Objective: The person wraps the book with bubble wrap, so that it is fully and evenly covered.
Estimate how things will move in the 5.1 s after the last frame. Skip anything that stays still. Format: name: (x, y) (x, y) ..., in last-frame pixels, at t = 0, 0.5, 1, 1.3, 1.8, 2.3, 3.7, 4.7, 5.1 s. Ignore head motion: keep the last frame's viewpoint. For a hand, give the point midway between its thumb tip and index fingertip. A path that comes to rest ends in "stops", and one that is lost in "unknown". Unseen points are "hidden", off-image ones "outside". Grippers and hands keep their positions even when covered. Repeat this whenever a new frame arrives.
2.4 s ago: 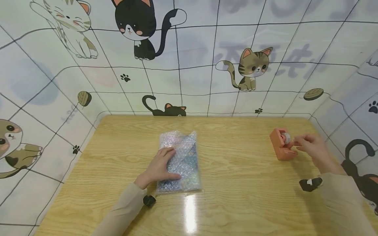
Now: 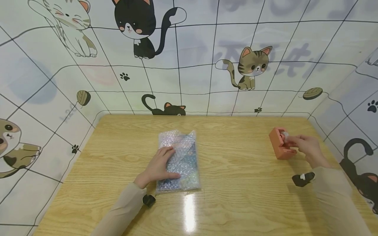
strip of clear tape: hidden hidden hidden (291, 146) (291, 147) (291, 148) (290, 152) (292, 155) (289, 156)

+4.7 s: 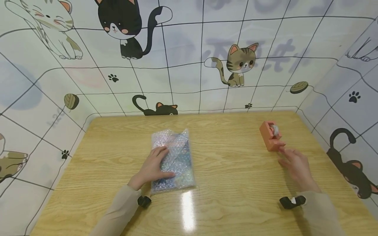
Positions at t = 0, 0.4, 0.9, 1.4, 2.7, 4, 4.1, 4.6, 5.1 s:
strip of clear tape: (281, 148) (279, 149) (277, 149) (280, 149) (272, 147) (193, 149) (189, 150) (179, 152) (176, 154)
right hand: (287, 149) (280, 153) (280, 152) (282, 150) (274, 148) (196, 154) (193, 155) (183, 159) (182, 159)

